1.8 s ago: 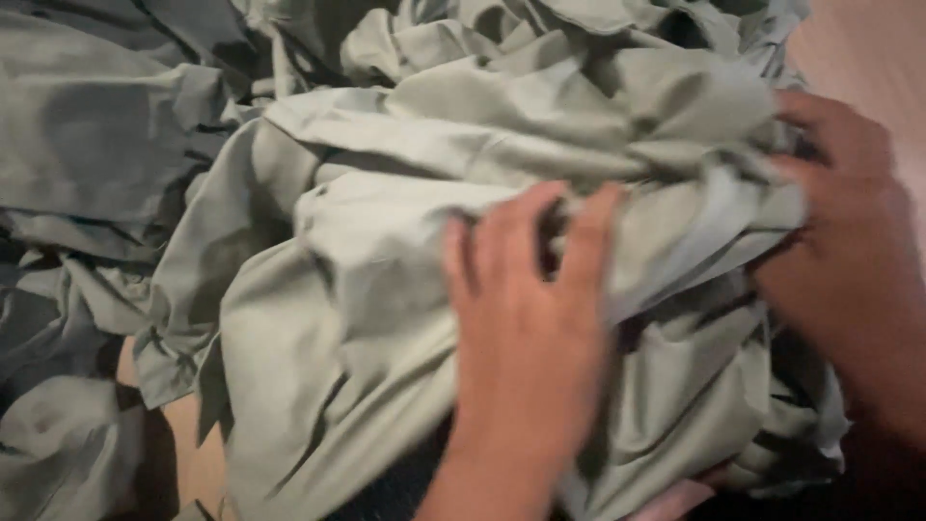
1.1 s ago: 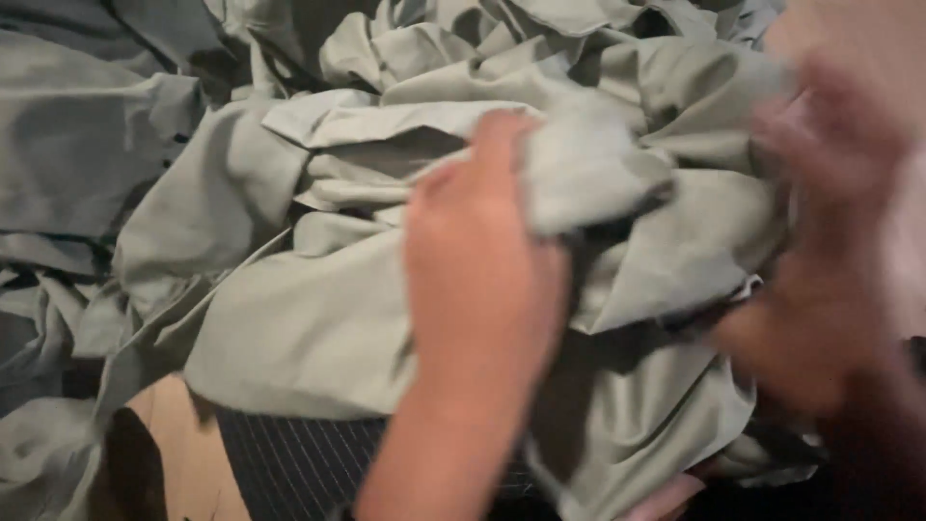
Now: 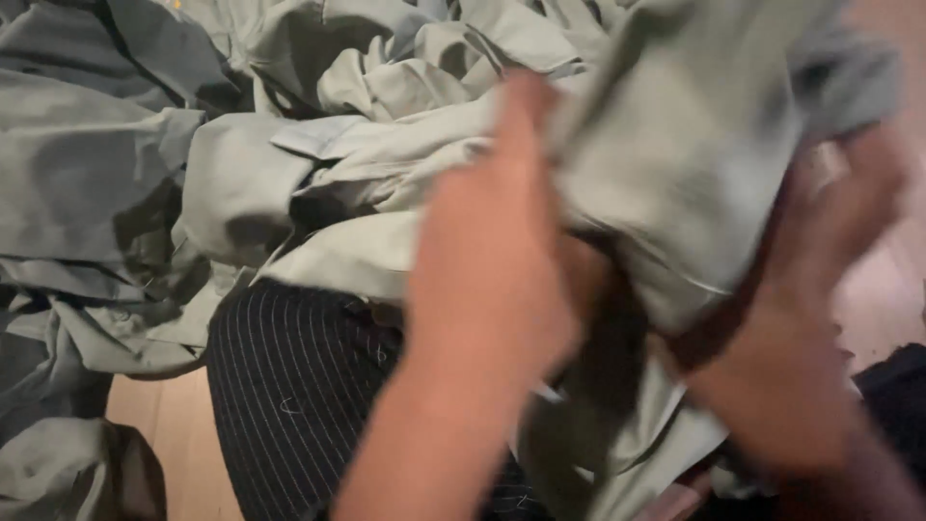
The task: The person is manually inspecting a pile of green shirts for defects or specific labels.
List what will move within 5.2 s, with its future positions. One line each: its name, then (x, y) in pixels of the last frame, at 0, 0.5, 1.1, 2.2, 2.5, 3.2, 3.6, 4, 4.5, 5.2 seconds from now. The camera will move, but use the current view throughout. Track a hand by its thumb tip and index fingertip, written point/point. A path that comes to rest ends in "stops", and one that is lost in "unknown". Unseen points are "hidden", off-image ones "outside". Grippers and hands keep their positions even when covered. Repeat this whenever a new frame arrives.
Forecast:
green button-up shirt with red and white flag patch: (622, 217) (568, 254) (556, 255) (597, 278) (566, 273) (579, 272) (585, 281) (622, 270) (602, 311) (558, 275)
left hand: (552, 280)/(549, 112) (493, 339)/(448, 233) (408, 311)/(425, 251) (409, 376)/(433, 305) (445, 292)/(473, 246) (555, 284)/(519, 242) (556, 351)/(470, 298) (479, 273)/(492, 282) (393, 195)/(409, 239) (334, 125)/(344, 177)
right hand: (661, 217)/(748, 147) (648, 231)/(689, 207) (658, 236)/(729, 158) (818, 126)/(827, 88) (651, 291)/(602, 206) (590, 244)/(572, 274) (734, 179)/(703, 212) (828, 181)/(834, 207) (726, 310)/(726, 362) (559, 314)/(543, 215)

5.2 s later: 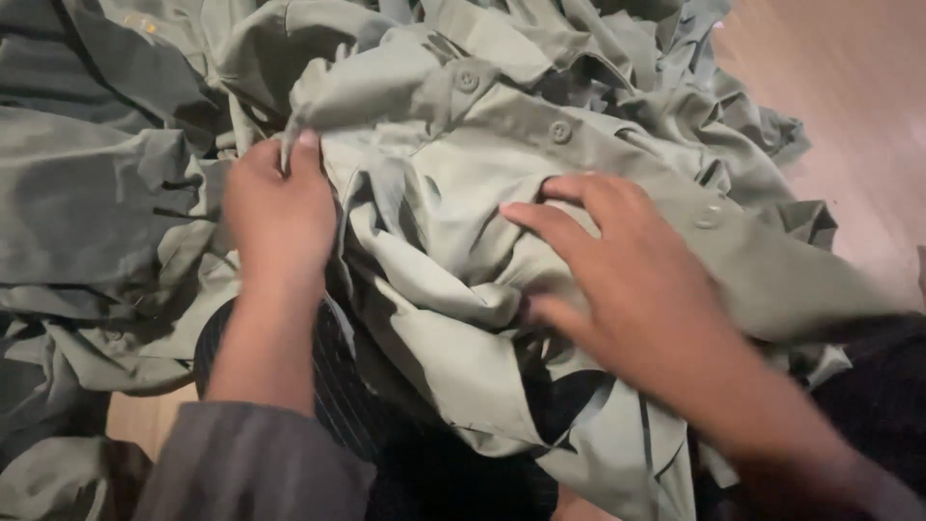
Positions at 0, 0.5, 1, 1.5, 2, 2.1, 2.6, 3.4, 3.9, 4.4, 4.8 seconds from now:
green button-up shirt with red and white flag patch: (528, 268) (556, 274) (572, 277) (565, 286) (588, 297) (588, 298) (575, 285) (591, 286) (577, 295) (576, 301) (570, 291)
left hand: (300, 135)/(314, 185) (459, 326)/(430, 288) (302, 258)/(310, 214) (337, 265)/(342, 201) (487, 311)/(459, 251) (462, 329)/(467, 247) (252, 311)/(245, 327) (473, 232)/(465, 239) (528, 242)/(517, 225) (502, 289)/(501, 282) (464, 283)/(451, 320)
right hand: (531, 305)/(508, 210) (585, 224)/(549, 205) (699, 170)/(693, 182) (682, 173)/(667, 146) (538, 312)/(508, 244) (526, 286)/(516, 252) (710, 155)/(707, 152) (628, 197)/(620, 191) (641, 197)/(610, 198) (551, 240)/(545, 235) (613, 184)/(606, 182)

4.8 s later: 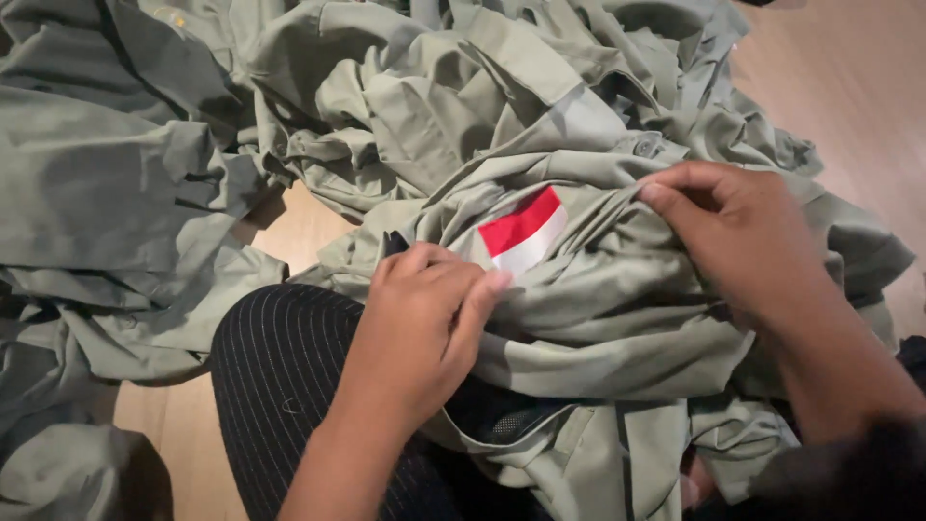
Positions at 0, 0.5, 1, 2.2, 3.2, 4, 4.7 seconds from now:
green button-up shirt with red and white flag patch: (600, 297) (611, 299) (611, 302) (615, 303) (580, 296) (577, 312) (595, 323)
left hand: (501, 284)/(482, 320) (559, 288)/(531, 298) (562, 293)/(553, 278) (562, 268)/(519, 284) (449, 242)/(461, 234) (512, 270)/(508, 262) (490, 256)/(459, 252)
right hand: (645, 193)/(637, 191) (711, 177)/(697, 183) (688, 203)/(670, 172) (653, 182)/(638, 206) (590, 302)/(584, 279) (562, 311)/(562, 303) (573, 296)/(555, 265)

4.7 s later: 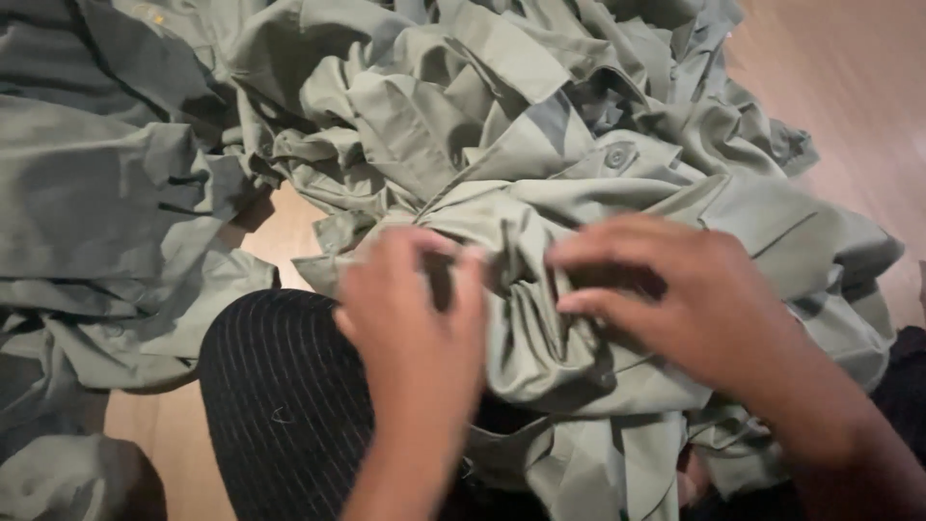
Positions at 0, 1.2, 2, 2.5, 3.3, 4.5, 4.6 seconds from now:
green button-up shirt with red and white flag patch: (586, 326) (586, 317) (606, 300) (603, 309) (604, 319) (598, 339) (608, 333)
left hand: (477, 259)/(446, 256) (469, 340)/(458, 359) (497, 296)/(523, 273) (507, 236)/(520, 260) (574, 330)/(544, 329) (558, 310)/(508, 294) (559, 306)/(531, 298)
right hand: (564, 299)/(544, 267) (607, 213)/(600, 239) (675, 193)/(657, 255) (695, 183)/(679, 227) (596, 228)/(580, 219) (580, 293)/(567, 282) (596, 290)/(586, 276)

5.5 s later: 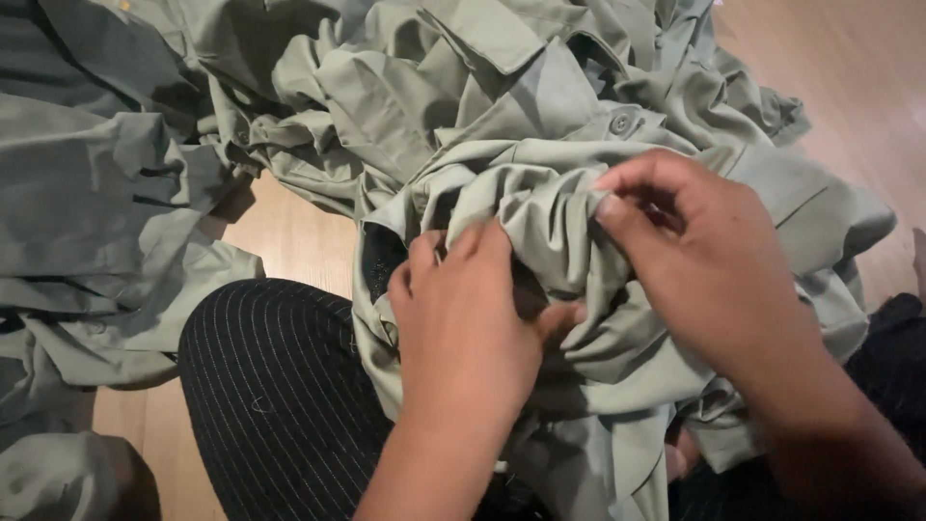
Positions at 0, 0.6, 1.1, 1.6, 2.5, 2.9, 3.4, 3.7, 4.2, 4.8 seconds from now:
green button-up shirt with red and white flag patch: (600, 297) (589, 252) (578, 277) (597, 280) (590, 287) (598, 288) (580, 293) (582, 298) (623, 278) (594, 285)
left hand: (579, 309)/(502, 253) (526, 210)/(527, 228) (446, 212)/(470, 226) (464, 277)/(458, 282) (488, 313)/(501, 340) (563, 329)/(546, 274) (480, 323)/(485, 328) (464, 318)/(482, 303) (562, 268)/(568, 276) (590, 359)/(544, 351)
right hand: (605, 205)/(586, 201) (550, 262)/(589, 244) (530, 298)/(573, 216) (683, 204)/(666, 177) (616, 185)/(593, 222) (602, 174)/(583, 187) (571, 206)/(561, 206) (584, 208)/(575, 223) (647, 203)/(649, 189) (585, 338)/(586, 260)

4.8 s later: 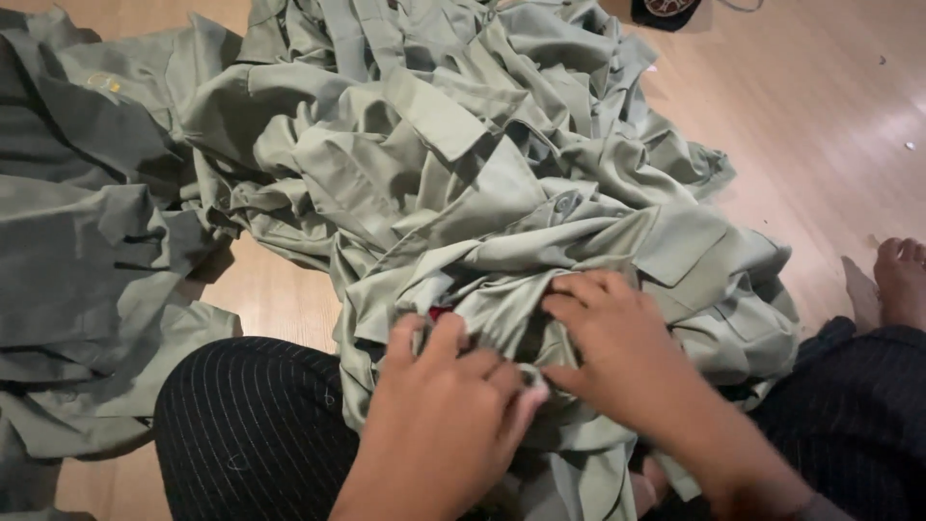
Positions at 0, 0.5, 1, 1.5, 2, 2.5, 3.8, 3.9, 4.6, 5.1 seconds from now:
green button-up shirt with red and white flag patch: (550, 326) (557, 344) (572, 325) (577, 329) (576, 333) (564, 320) (570, 333) (569, 334) (548, 353) (555, 344)
left hand: (545, 394)/(505, 390) (419, 346)/(444, 293) (483, 253)/(478, 264) (481, 213)/(485, 226) (492, 262)/(491, 279) (375, 316)/(376, 302) (504, 229)/(498, 273) (482, 226)/(496, 261) (505, 269)/(509, 281) (469, 342)/(443, 316)
right hand: (548, 375)/(545, 302) (539, 321)/(535, 317) (597, 242)/(600, 251) (595, 240)/(600, 239) (605, 238)/(598, 247) (695, 162)/(607, 145) (594, 267)/(579, 278) (582, 262)/(580, 271) (558, 314)/(561, 303) (540, 311)/(541, 281)

